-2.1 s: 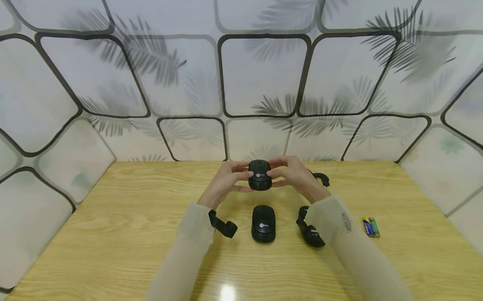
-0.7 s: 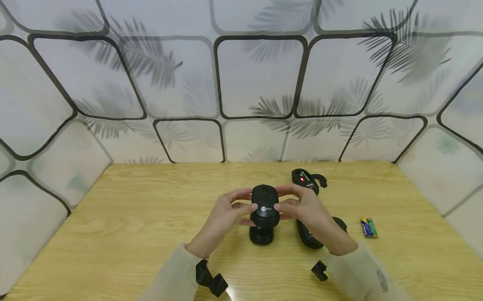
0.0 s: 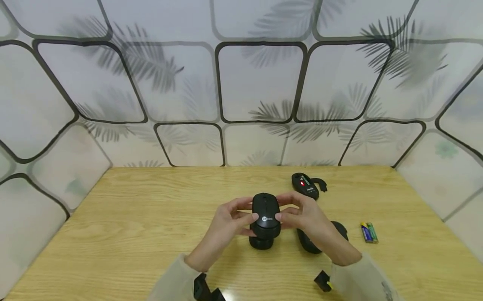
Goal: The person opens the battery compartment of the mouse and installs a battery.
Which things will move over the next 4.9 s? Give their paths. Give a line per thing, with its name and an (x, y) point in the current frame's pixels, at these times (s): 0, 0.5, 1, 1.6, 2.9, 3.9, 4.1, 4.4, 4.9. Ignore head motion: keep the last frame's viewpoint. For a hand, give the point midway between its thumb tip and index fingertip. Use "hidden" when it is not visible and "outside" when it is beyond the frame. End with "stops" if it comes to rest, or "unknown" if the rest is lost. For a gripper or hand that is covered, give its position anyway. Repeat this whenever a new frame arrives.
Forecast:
black wireless mouse: (266, 216) (266, 216) (265, 216) (265, 213) (269, 226) stops
black battery cover: hidden hidden hidden hidden (271, 205) (274, 187) (277, 181) (282, 174) (287, 169)
left hand: (257, 207) (257, 205) (255, 208) (260, 209) (265, 213) stops
right hand: (275, 205) (274, 203) (274, 208) (269, 212) (267, 209) (273, 192) (277, 183) (282, 173) (289, 166)

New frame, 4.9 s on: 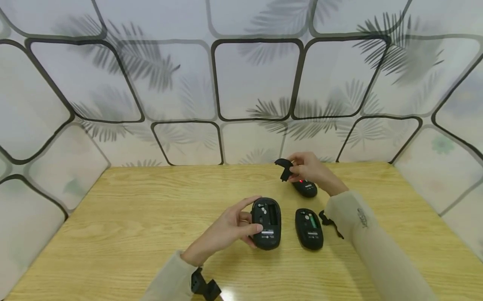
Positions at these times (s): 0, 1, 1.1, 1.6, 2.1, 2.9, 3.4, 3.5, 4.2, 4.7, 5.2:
black battery cover: (285, 166) (278, 171) (279, 172) (277, 180) (276, 184) stops
right hand: (287, 164) (281, 170) (282, 171) (280, 176) (284, 172) (303, 175) (316, 182) (318, 183) (334, 195) (346, 202) (361, 207)

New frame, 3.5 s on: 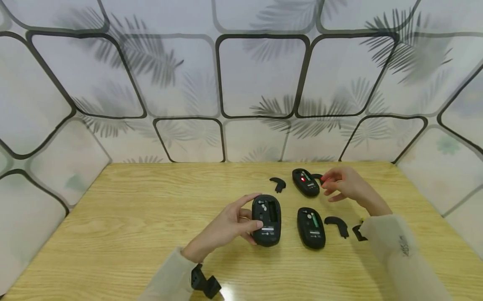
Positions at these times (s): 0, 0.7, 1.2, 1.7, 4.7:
green battery: (373, 227) (373, 227) (373, 227) (373, 227) (378, 218)
right hand: (321, 182) (337, 195) (349, 202) (364, 207) (377, 213)

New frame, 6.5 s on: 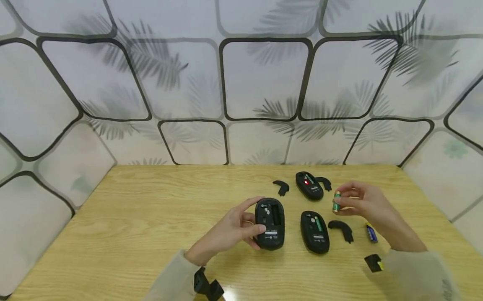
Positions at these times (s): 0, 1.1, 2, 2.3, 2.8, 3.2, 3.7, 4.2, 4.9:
green battery: (337, 201) (312, 200) (287, 203) (283, 204) (278, 211) (276, 211) stops
right hand: (333, 196) (311, 195) (287, 194) (283, 196) (278, 200) (274, 196) (269, 199) (267, 199) (267, 203)

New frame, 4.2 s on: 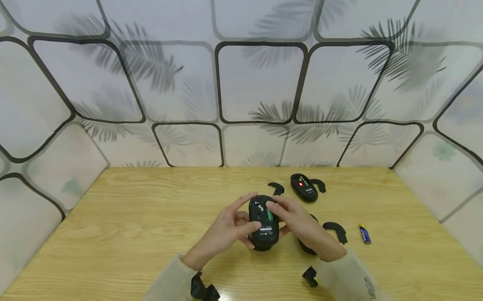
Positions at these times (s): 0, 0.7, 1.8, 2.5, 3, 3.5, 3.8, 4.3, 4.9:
black wireless mouse: (264, 221) (265, 223) (265, 223) (264, 223) (263, 207) (261, 193) (261, 189) (258, 181) (257, 182)
green battery: (269, 212) (270, 215) (270, 214) (270, 214) (267, 199) (266, 187) (265, 182) (262, 174) (261, 177)
left hand: (259, 209) (260, 211) (260, 211) (259, 209) (257, 195) (254, 183) (253, 180) (249, 178) (249, 182)
right hand: (263, 202) (262, 206) (263, 205) (265, 203) (262, 190) (264, 178) (264, 178) (264, 174) (264, 179)

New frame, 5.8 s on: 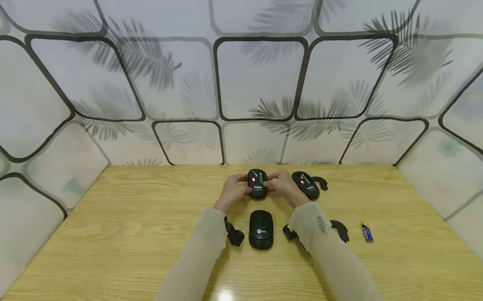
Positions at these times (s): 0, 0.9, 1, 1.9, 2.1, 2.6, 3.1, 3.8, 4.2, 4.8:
left hand: (250, 182) (249, 182) (249, 183) (246, 200) (248, 204) (246, 214) (250, 217) stops
right hand: (265, 180) (269, 177) (268, 177) (273, 196) (275, 200) (271, 212) (270, 217) (268, 222) stops

